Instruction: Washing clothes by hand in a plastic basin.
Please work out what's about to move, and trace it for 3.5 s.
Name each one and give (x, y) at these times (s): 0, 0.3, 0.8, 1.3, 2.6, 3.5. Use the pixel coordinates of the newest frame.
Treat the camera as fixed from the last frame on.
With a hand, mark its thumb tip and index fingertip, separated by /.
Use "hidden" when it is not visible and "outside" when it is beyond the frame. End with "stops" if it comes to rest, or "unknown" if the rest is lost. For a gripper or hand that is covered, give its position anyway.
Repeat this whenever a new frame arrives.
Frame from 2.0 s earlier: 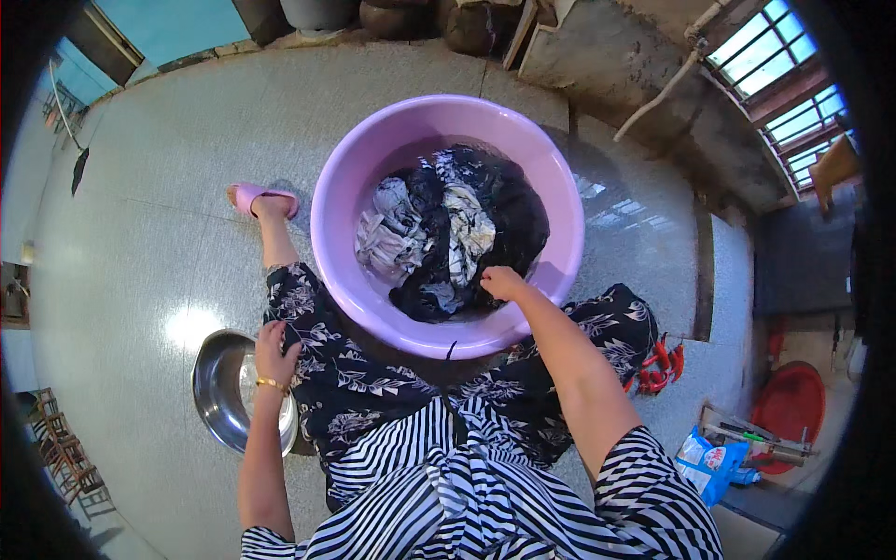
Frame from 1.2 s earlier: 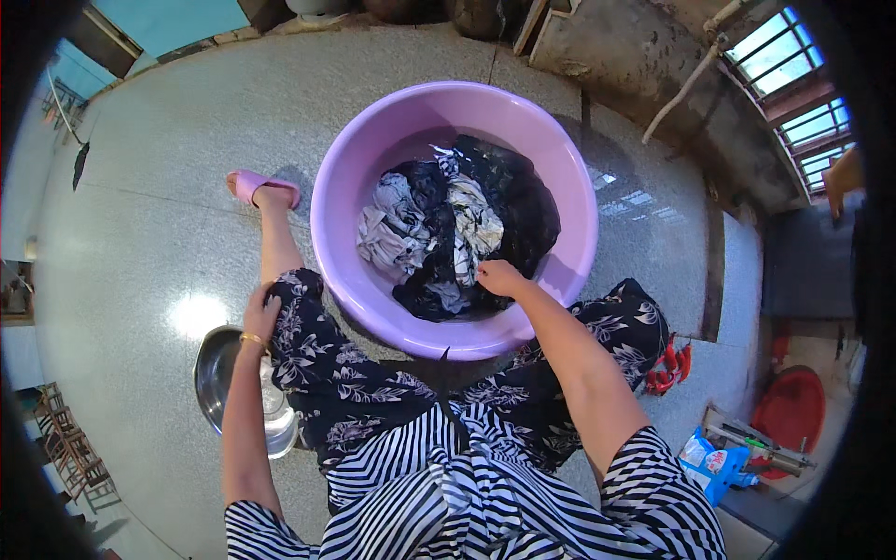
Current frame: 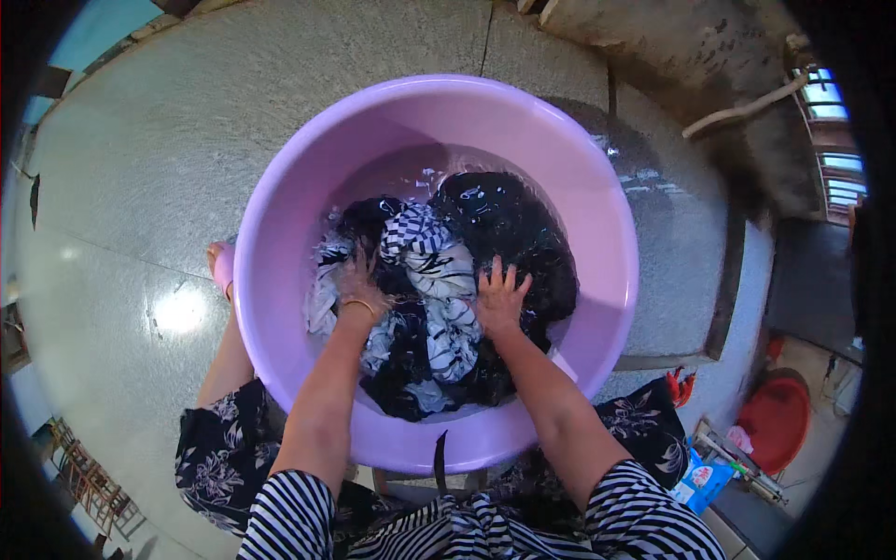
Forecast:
white garment with black pattern: (448, 301) (448, 301) (441, 284) (431, 348) (438, 310) (385, 324)
dark green-black garment: (518, 252) (510, 239) (524, 334) (524, 334) (524, 334) (496, 366)
dark navy garment with striped part: (386, 235) (386, 219) (342, 285) hidden (458, 231) (480, 259)
left hand: (404, 297)/(377, 242) (367, 250)/(355, 219) (344, 278)/(343, 273) (347, 370)/(356, 335) (424, 214)/(412, 160) (383, 359)/(366, 324)
right hand: (469, 299)/(482, 270) (478, 265)/(483, 250) (477, 266)/(486, 267) (428, 324)/(464, 261) (505, 224)/(511, 180) (452, 369)/(468, 358)

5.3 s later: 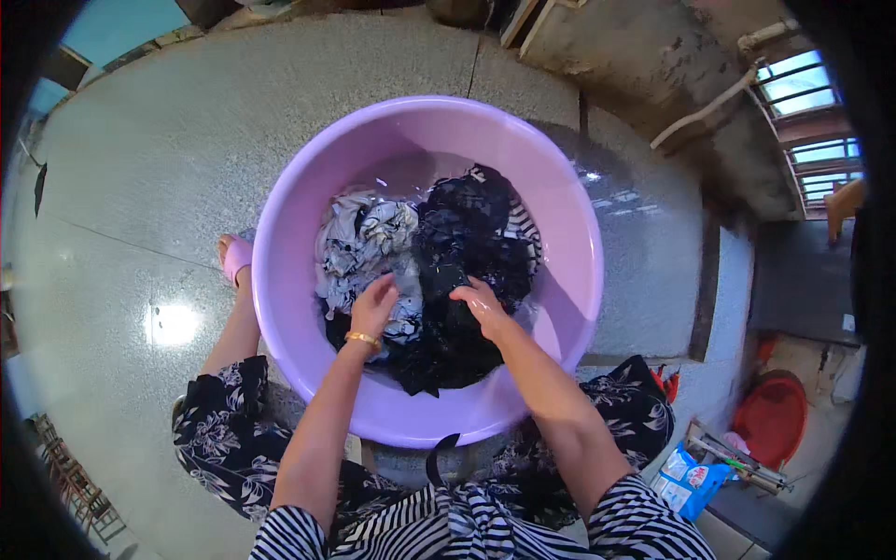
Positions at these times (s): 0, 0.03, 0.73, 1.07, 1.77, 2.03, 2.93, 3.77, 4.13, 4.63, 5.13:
beige garment: hidden hidden hidden hidden hidden hidden (371, 296) (377, 262) (386, 151) (384, 193) (397, 190)
white garment with black pattern: (371, 255) (371, 255) (371, 255) (371, 255) (371, 255) (371, 255) (371, 255) (314, 289) (306, 288) (320, 251) (327, 248)
dark green-black garment: (448, 319) (447, 318) (386, 362) (431, 347) (419, 354) (422, 349) (382, 352) stops
dark navy garment with striped part: (479, 224) (479, 224) (479, 224) (487, 237) (486, 244) (486, 245) (453, 248) stops
left hand: (404, 293)/(396, 275) (399, 293)/(395, 277) (352, 318)/(371, 316) (412, 340)/(420, 301) (416, 374)/(410, 362) (410, 345)/(411, 344) (348, 318)/(346, 320) (273, 312)/(287, 309) (273, 323)/(255, 317) (345, 301)/(326, 259) (346, 281)/(335, 253)
right hand: (463, 292)/(463, 285) (463, 297)/(458, 289) (442, 369)/(424, 355) (488, 287)/(478, 254) (511, 267)/(511, 250) (509, 270)/(509, 257) (376, 355)/(377, 351) (424, 209)/(408, 214) (508, 11)/(476, 5) (383, 200)/(387, 164) (381, 222)/(377, 193)

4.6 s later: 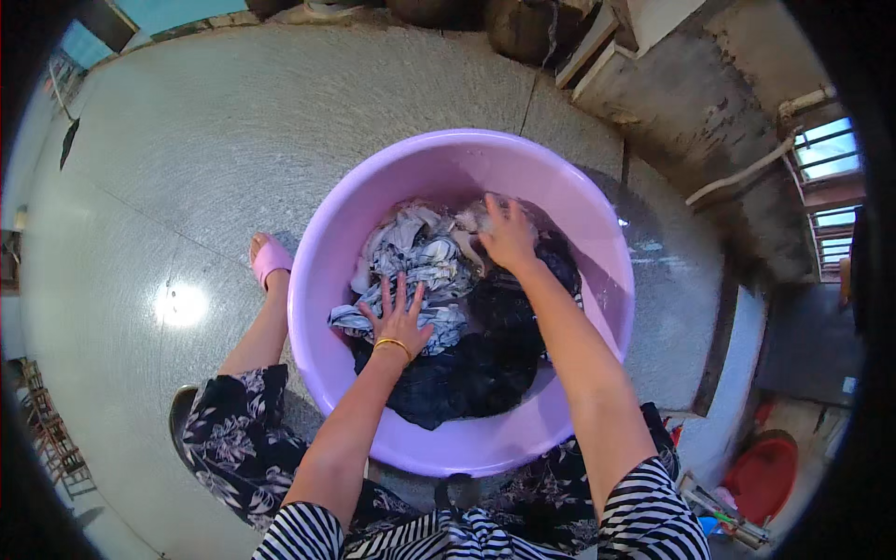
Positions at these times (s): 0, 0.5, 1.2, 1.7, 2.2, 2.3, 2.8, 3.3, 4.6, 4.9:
beige garment: (484, 228) (493, 225) (445, 305) (433, 354) (418, 361) (423, 362) (437, 373) (452, 371) (448, 375) (446, 381)
white garment with black pattern: (416, 277) (418, 270) (445, 305) stops
small translucent soap pouch: hidden hidden hidden hidden (568, 498) (568, 498) (580, 495) (671, 423) (574, 342) (571, 351)
left hand: (430, 329)/(418, 285) (432, 308)/(423, 278) (402, 327)/(430, 319) (417, 354)/(407, 346) (405, 382)/(380, 343) (400, 372)/(383, 344) (410, 358)/(416, 355) (425, 364)/(408, 356) (420, 367)/(423, 366) (417, 365)/(420, 364)
right hand: (483, 235)/(491, 199) (473, 254)/(473, 224) (442, 374)/(441, 367) (548, 358)/(542, 324) (638, 412)/(642, 400) (615, 438)/(619, 430) (570, 482)/(573, 484) (657, 410)/(661, 403) (557, 366)/(561, 350) (550, 349)/(561, 348)

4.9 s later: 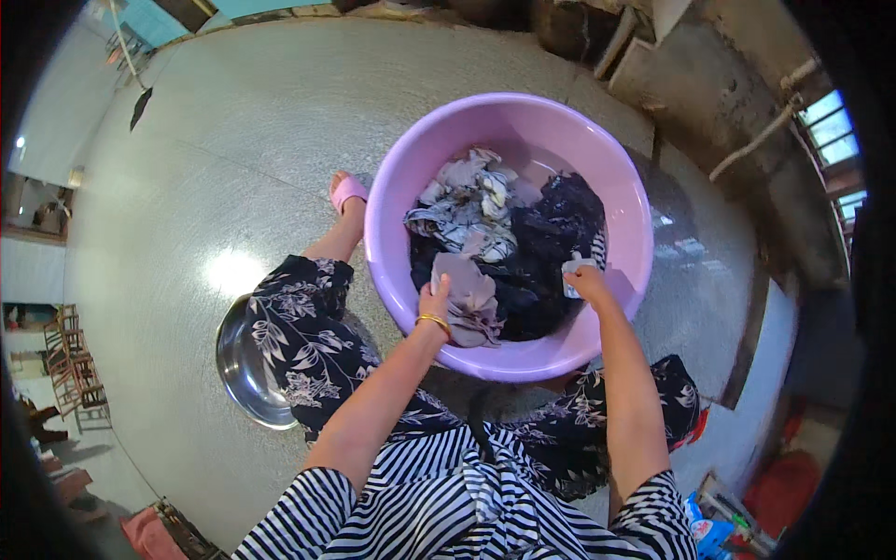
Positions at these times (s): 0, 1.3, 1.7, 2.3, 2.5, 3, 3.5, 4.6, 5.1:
beige garment: (465, 295) (460, 286) (454, 288) (480, 326) (494, 313) (465, 305) (483, 309) (511, 315) (498, 278)
left hand: (441, 273)/(444, 281) (450, 269)/(475, 268) (439, 267)/(453, 276) (484, 265)/(496, 276) (487, 266)/(504, 275) (463, 255)/(475, 272) (495, 250)/(496, 265) (512, 269)/(521, 276) (489, 270)/(487, 249)
right hand: (559, 279)/(569, 282) (451, 306)/(460, 300) (435, 299)/(440, 301) (485, 271)/(492, 280) (503, 251)/(504, 264) (459, 298)/(468, 293) (473, 281)/(479, 278) (519, 250)/(527, 260) (519, 284)/(513, 275)

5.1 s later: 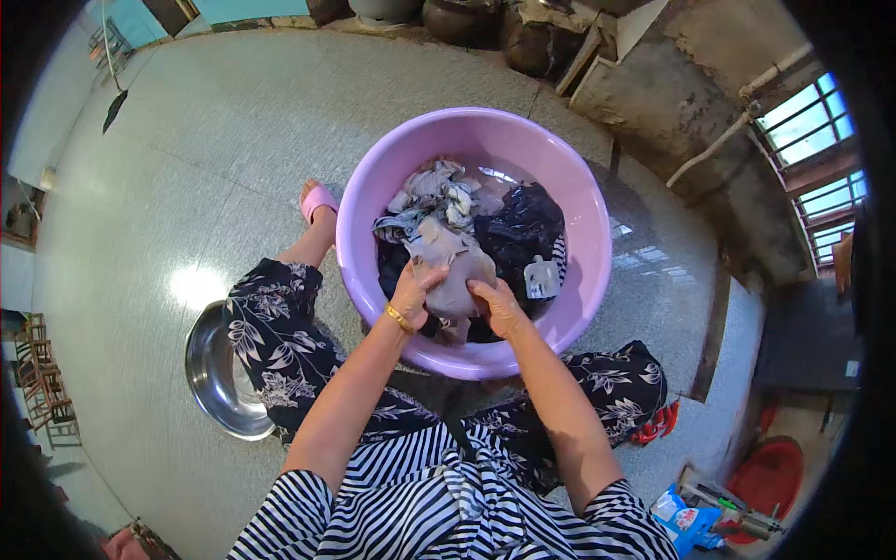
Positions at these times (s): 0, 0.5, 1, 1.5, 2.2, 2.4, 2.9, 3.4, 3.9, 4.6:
beige garment: (452, 277) (427, 275) (443, 280) (462, 251) (458, 272) (420, 264) (433, 266) (421, 272) (420, 279) (434, 256)
left hand: (444, 268)/(441, 250) (424, 249)/(439, 259) (442, 268)/(452, 271) (417, 264)/(431, 263) (444, 262)/(444, 251) (423, 265)/(437, 257) (428, 266)/(444, 259) (415, 266)/(424, 263) (408, 274)/(412, 266) (410, 255)/(439, 260)
right hand: (473, 283)/(466, 275) (427, 308)/(426, 310) (427, 289)/(430, 289) (512, 202)/(479, 200) (476, 276)/(476, 262) (435, 274)/(435, 263) (410, 288)/(417, 291) (522, 285)/(529, 281) (532, 263)/(536, 270) (415, 285)/(425, 257)

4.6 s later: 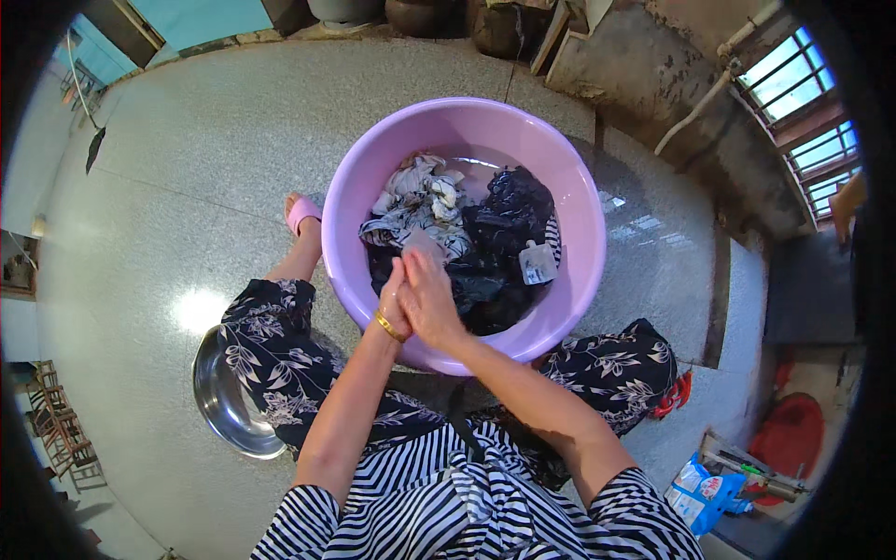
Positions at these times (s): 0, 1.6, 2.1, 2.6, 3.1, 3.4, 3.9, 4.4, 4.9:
beige garment: (421, 255) (432, 292) (433, 302) (448, 290) (440, 303) (453, 294) (428, 298) (448, 304) (429, 301)
left hand: (398, 257)/(429, 258) (427, 260)/(438, 267) (417, 257)/(432, 268) (420, 265)/(429, 264) (425, 261)/(441, 268) (412, 253)/(419, 270) (417, 262)/(426, 276) (413, 263)/(419, 270) (416, 264)/(429, 276)
right hand: (405, 286)/(412, 257) (425, 272)/(431, 277) (435, 294)/(441, 291) (471, 276)/(465, 256) (435, 263)/(443, 268) (396, 298)/(405, 299) (411, 290)/(415, 290) (453, 275)/(454, 266) (419, 277)/(424, 278)

